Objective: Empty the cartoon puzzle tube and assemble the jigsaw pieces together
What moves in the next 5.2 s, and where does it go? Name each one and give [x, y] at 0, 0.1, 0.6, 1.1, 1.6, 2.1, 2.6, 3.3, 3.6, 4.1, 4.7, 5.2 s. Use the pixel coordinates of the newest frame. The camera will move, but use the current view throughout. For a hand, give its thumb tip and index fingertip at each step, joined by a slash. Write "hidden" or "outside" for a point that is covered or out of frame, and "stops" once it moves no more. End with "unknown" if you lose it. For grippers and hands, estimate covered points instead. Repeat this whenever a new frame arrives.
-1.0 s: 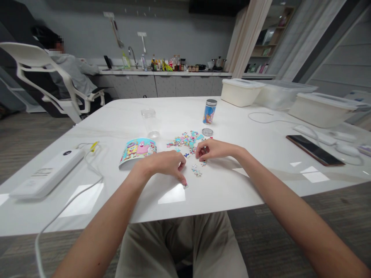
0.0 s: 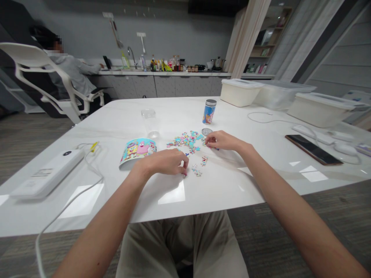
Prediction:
whitish puzzle piece: [198, 173] [198, 173] [198, 173] [198, 173] [190, 178] [189, 171] [188, 173] stops
turquoise and red puzzle piece: hidden hidden hidden hidden hidden hidden hidden hidden [187, 135] [193, 137] [196, 136] [197, 136]
left hand: [184, 173]/[184, 172] [185, 170]/[188, 169] [187, 166]/[188, 165] [191, 171]/[197, 165] [188, 183]/[191, 178] [188, 172]/[189, 167] [189, 172]/[188, 162] [183, 135]/[182, 133] [185, 136]/[184, 137] [199, 137]/[193, 140] [201, 136]/[197, 142] [202, 139]/[195, 143]
right hand: [209, 145]/[206, 146] [210, 144]/[206, 146] [204, 163]/[200, 157] [203, 165]/[197, 162] [202, 156]/[197, 156] [213, 134]/[208, 134] [215, 136]/[208, 137] [208, 138]/[203, 139] [207, 139]/[202, 140] [196, 137]/[195, 140] stops

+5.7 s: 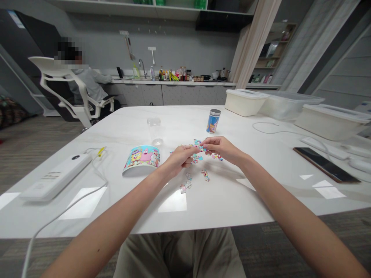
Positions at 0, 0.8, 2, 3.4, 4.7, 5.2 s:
left hand: [204, 152]/[194, 153] [203, 150]/[192, 152] [201, 147]/[196, 150] [203, 147]/[202, 153] [202, 152]/[196, 155] [203, 151]/[196, 154]

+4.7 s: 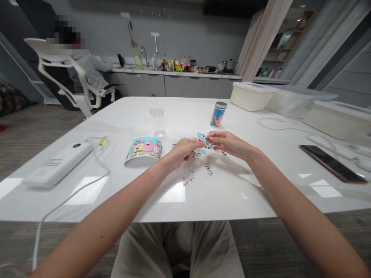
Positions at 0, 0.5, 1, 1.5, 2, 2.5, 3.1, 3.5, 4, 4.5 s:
turquoise and red puzzle piece: [206, 141] [209, 140] [208, 138] [208, 139] [203, 158] [203, 163] [206, 166] stops
left hand: [206, 145]/[200, 148] [207, 145]/[200, 147] [212, 149]/[202, 152] [209, 148]/[203, 151] [198, 173]/[199, 174] [199, 170]/[203, 173] [203, 170]/[203, 167] [204, 167]/[205, 166] [203, 167]/[204, 166] [206, 167]/[204, 165]
right hand: [209, 141]/[207, 141] [208, 142]/[209, 139] [209, 138]/[208, 140] [209, 140]/[208, 140] [206, 158]/[203, 159] [205, 162]/[203, 164] [209, 169]/[211, 166] stops

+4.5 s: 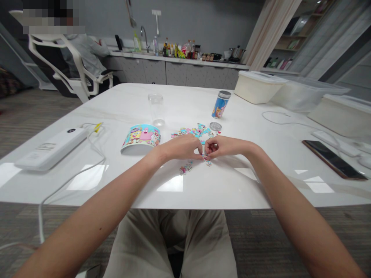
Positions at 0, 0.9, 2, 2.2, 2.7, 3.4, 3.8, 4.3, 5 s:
left hand: [205, 158]/[202, 156] [201, 158]/[201, 157] [200, 160]/[203, 160] [200, 160]/[204, 158] [197, 153]/[198, 150] [185, 140]/[185, 140] [185, 170]/[181, 164] [187, 159]/[185, 155] [189, 161]/[190, 158]
right hand: [207, 160]/[210, 156] [206, 160]/[209, 156] [218, 138]/[219, 136] [218, 138]/[220, 139] [215, 144]/[210, 145] [209, 149]/[209, 147] [214, 139]/[213, 140] [228, 136]/[228, 138] [221, 159]/[219, 158]

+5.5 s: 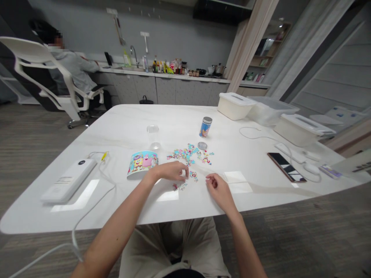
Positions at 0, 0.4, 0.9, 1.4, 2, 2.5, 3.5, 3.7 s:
black smartphone: [286, 167] [286, 167] [286, 167] [285, 164] [252, 165] [201, 168] [202, 168] [204, 169]
left hand: [185, 181]/[188, 179] [185, 182]/[187, 181] [186, 181]/[187, 181] [185, 180]/[187, 180] [195, 179]/[195, 175] [191, 148]/[191, 166] [198, 149]/[196, 167] [198, 151]/[192, 169]
right hand: [209, 180]/[207, 179] [209, 181]/[207, 181] [206, 181]/[205, 182] [282, 169]/[302, 168] [247, 170]/[257, 163] [210, 174]/[208, 163] [213, 172]/[211, 164] [216, 171]/[213, 164]

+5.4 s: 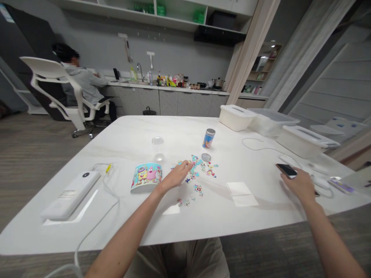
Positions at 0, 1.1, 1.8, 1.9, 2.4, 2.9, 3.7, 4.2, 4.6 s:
black smartphone: [294, 178] [282, 175] stops
left hand: [193, 163]/[190, 172] [196, 197]/[192, 188] [176, 176]/[174, 176] [179, 179]/[175, 178] [190, 182]/[186, 179] [184, 175]/[179, 170] [181, 175]/[178, 172] stops
right hand: [280, 173]/[288, 167] [205, 170]/[199, 170] [197, 178]/[194, 178] [197, 178]/[193, 178] [200, 175]/[197, 175] [203, 169]/[200, 168] [200, 172]/[196, 170] [198, 175]/[196, 175] [198, 176]/[195, 176]

